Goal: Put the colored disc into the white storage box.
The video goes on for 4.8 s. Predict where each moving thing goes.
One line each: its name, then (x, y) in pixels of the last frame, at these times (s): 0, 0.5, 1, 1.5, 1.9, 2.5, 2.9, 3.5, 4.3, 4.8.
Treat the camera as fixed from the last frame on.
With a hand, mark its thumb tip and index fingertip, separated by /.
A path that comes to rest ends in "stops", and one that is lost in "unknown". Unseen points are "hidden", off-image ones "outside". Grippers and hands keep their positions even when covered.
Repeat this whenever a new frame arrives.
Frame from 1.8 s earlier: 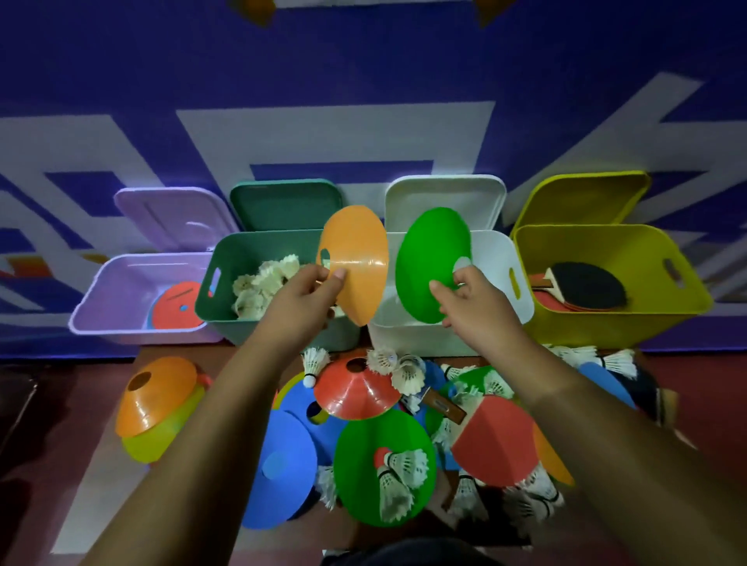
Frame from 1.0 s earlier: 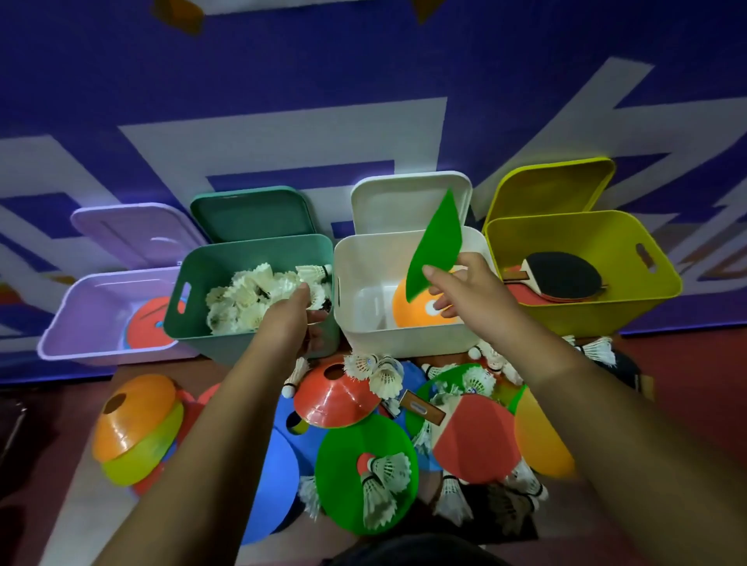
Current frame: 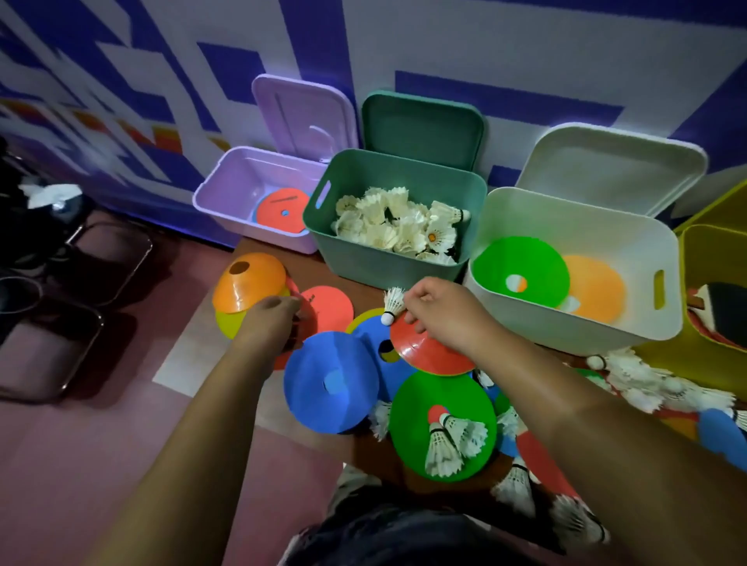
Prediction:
orange disc cone: (249, 280) (249, 280) (255, 278) (257, 291) (295, 266) (441, 230) (532, 275) stops
blue disc cone: (331, 382) (331, 382) (331, 382) (338, 376) (370, 329) (543, 295) stops
yellow disc cone: (230, 323) (230, 323) (230, 323) (230, 323) (230, 323) (230, 323) (230, 323) (230, 323) (230, 323) (241, 298)
left hand: (297, 301)/(303, 308) (240, 317)/(236, 309) (248, 288)/(239, 267) (243, 292)/(230, 296) (268, 256)/(282, 276) (432, 230)/(446, 242) (512, 224)/(499, 257) (450, 254)/(461, 281) (269, 321)/(274, 322) (248, 319)/(239, 300)
right hand: (410, 298)/(405, 306) (338, 326)/(332, 325) (342, 336)/(338, 329) (342, 326)/(337, 329) (408, 293)/(398, 297) (633, 300)/(615, 296) (662, 340)/(640, 338) (599, 312)/(579, 312) (390, 318)/(379, 327) (324, 317)/(319, 326)

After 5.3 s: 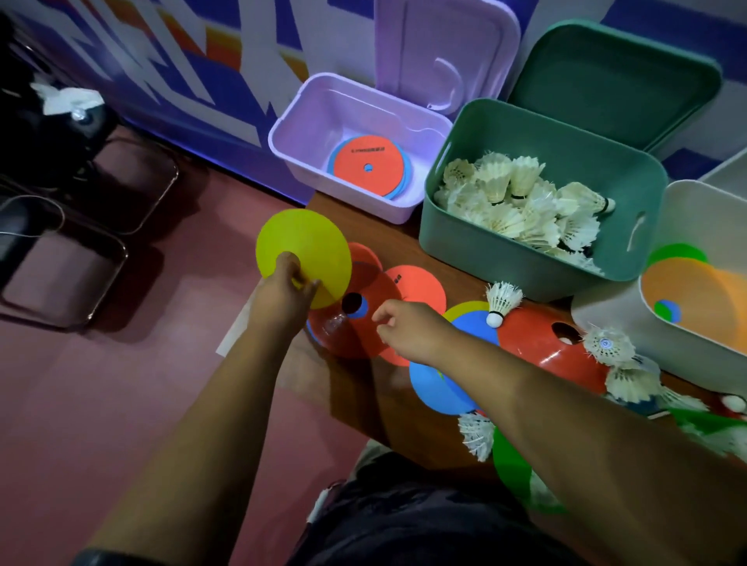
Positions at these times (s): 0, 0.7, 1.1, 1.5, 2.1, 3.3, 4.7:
yellow disc cone: (303, 257) (279, 279) (266, 287) (275, 286) (390, 217) outside outside
red disc cone: (354, 313) (346, 309) (347, 307) (350, 295) (493, 281) outside (729, 311)
blue disc cone: hidden hidden hidden (361, 336) (361, 336) (361, 336) (369, 322)
left hand: (316, 285)/(297, 272) (289, 302)/(268, 297) (277, 313)/(256, 315) (288, 311)/(265, 312) (466, 275)/(391, 270) outside (368, 345)/(369, 332)
right hand: (384, 327)/(374, 321) (356, 330)/(340, 308) (348, 329)/(351, 312) (346, 319)/(350, 309) (488, 343)/(529, 317) outside (505, 345)/(498, 358)

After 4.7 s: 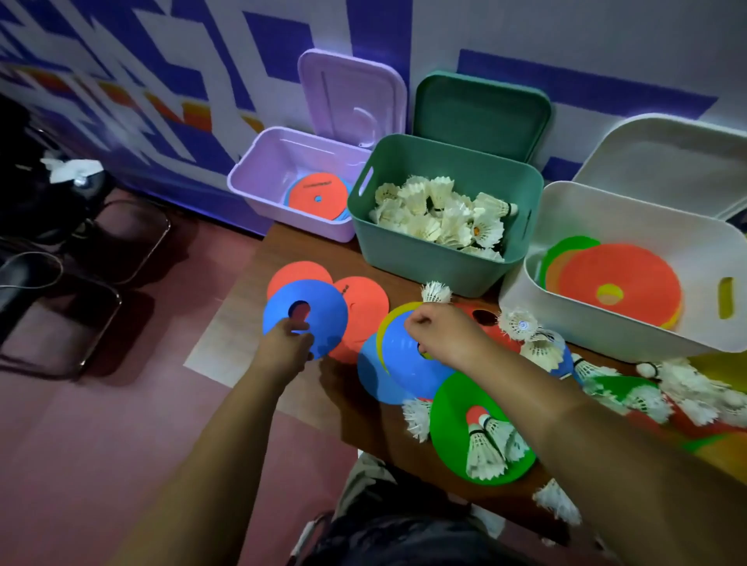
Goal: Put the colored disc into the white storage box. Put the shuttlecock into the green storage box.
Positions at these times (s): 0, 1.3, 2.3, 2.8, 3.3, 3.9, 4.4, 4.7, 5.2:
blue disc cone: (305, 317) (350, 303) (548, 236) outside stops
red disc cone: (490, 327) (458, 339) (594, 304) outside (741, 286) (632, 292) stops
yellow disc cone: hidden hidden (457, 339) (457, 339) (457, 339) (457, 339) (451, 332) (443, 334) (441, 331)
left hand: (306, 338)/(310, 329) (350, 323)/(342, 325) (548, 279)/(510, 272) (636, 272)/(620, 270) (578, 290)/(580, 295) (472, 324)/(470, 325) (460, 381)/(458, 319) (451, 371)/(450, 322) (461, 378)/(433, 325)
right hand: (414, 324)/(411, 336) (472, 333)/(477, 333) (620, 302)/(600, 336) outside outside (587, 344)/(574, 354) (540, 373)/(539, 390) (521, 404)/(508, 394) (533, 430)/(507, 417)

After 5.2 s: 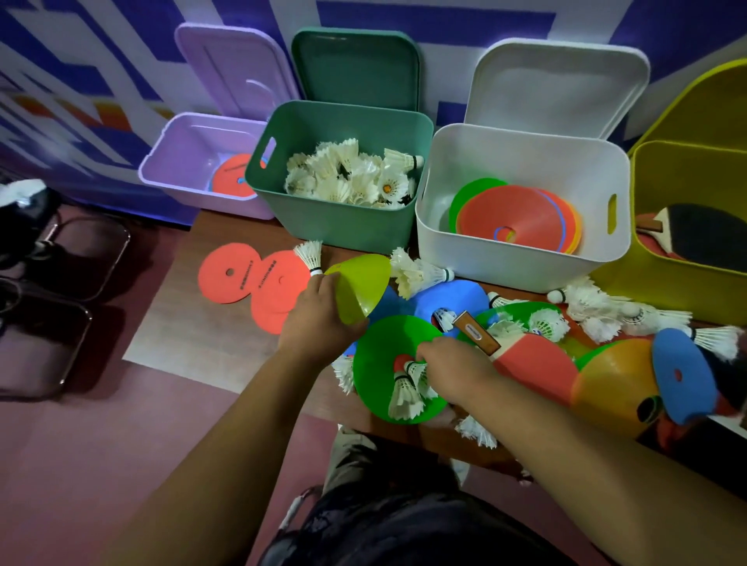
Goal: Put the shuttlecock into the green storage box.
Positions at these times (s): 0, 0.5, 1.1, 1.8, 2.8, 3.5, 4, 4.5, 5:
yellow disc cone: (358, 287) (317, 290) (330, 207) (514, 221) stops
white shuttlecock: (421, 376) (400, 317) hidden hidden hidden hidden hidden hidden hidden
white shuttlecock: (404, 397) (404, 397) (404, 397) (404, 397) (404, 397) (399, 359) (386, 237) hidden hidden
white shuttlecock: (344, 372) (344, 372) (344, 372) (344, 372) (344, 372) (333, 360) (304, 275) (273, 203) (292, 141)
left hand: (365, 325)/(337, 279) (316, 288)/(296, 289) (254, 249)/(268, 254) (456, 139)/(458, 169) (328, 354)/(324, 351) (322, 365)/(314, 382) (288, 280)/(281, 298) (254, 207)/(253, 224) (271, 139)/(261, 148)
right hand: (444, 365)/(424, 358) (419, 312)/(424, 325) (406, 196)/(398, 200) (581, 230)/(566, 233) (402, 367)/(397, 355) (414, 354)/(411, 351) (403, 241)/(402, 247) (347, 160)/(360, 168) (363, 195)/(360, 203)

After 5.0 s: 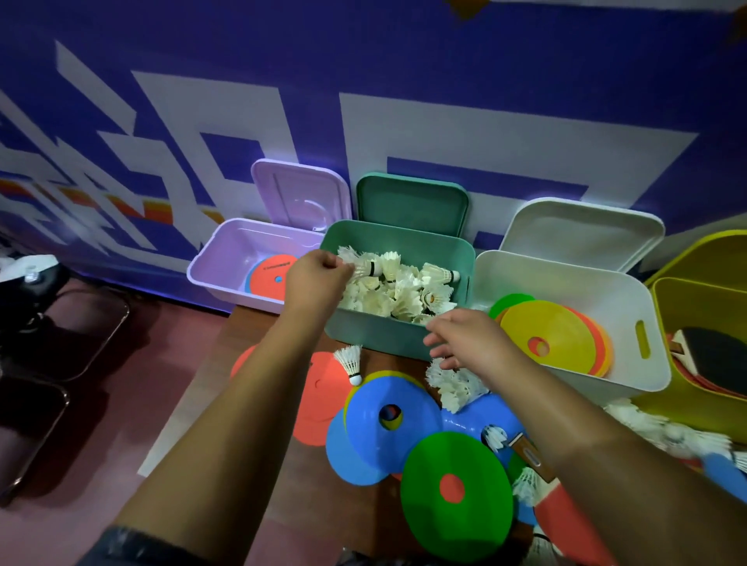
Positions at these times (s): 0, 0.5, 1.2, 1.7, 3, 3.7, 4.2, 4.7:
white shuttlecock: (358, 264) (347, 250) (365, 252) stops
white shuttlecock: (350, 362) (350, 362) (350, 362) (350, 362) (372, 349) (343, 323) (381, 250) hidden
white shuttlecock: (453, 393) (453, 393) (453, 393) (453, 393) (445, 371) hidden hidden hidden
left hand: (349, 266)/(341, 275) (344, 282)/(345, 264) (333, 367)/(338, 365) (337, 363)/(328, 342) (366, 364)/(356, 363) (337, 339)/(326, 342) (381, 261)/(373, 261) (398, 291)/(401, 286)
right hand: (432, 322)/(428, 328) (432, 316)/(426, 323) (412, 351)/(406, 356) (460, 398)/(461, 377) (473, 373)/(466, 382) (439, 291)/(435, 302) (452, 310)/(442, 315) (483, 322)/(470, 325)

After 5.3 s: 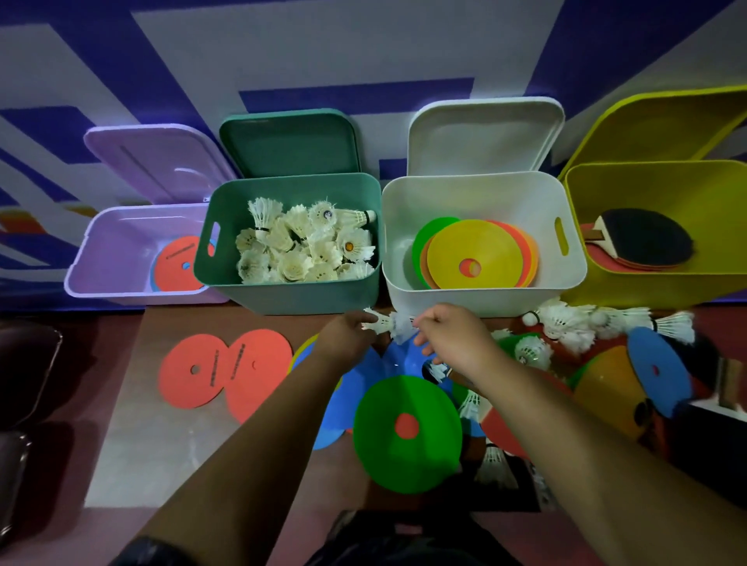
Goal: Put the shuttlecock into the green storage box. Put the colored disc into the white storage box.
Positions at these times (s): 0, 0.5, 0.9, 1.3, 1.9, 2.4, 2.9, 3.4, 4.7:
white shuttlecock: (377, 322) (374, 324) (346, 321) (322, 326) (246, 256) (224, 227) hidden hidden hidden
white shuttlecock: (404, 326) (404, 330) (395, 319) (402, 330) (345, 232) (349, 268) (349, 268) (349, 268) hidden
blue disc cone: (350, 385) (350, 385) (350, 385) (350, 385) (350, 385) (350, 385) (350, 385) (350, 385) (326, 353)
green disc cone: (407, 431) (407, 431) (407, 431) (407, 431) (407, 431) (407, 431) (407, 431) (407, 431) (394, 396)
left hand: (374, 334)/(375, 327) (374, 338)/(373, 332) (331, 334)/(331, 328) (304, 339)/(302, 330) (225, 264)/(217, 239) (193, 228)/(194, 207) (235, 275)/(239, 249) (308, 327)/(321, 320) (297, 379)/(321, 367)
right hand: (424, 320)/(417, 329) (417, 330)/(401, 330) (405, 337)/(401, 327) (426, 332)/(424, 331) (354, 234)/(354, 245) (360, 273)/(362, 284) (350, 267)/(348, 280) (386, 317)/(381, 327) (429, 355)/(431, 363)

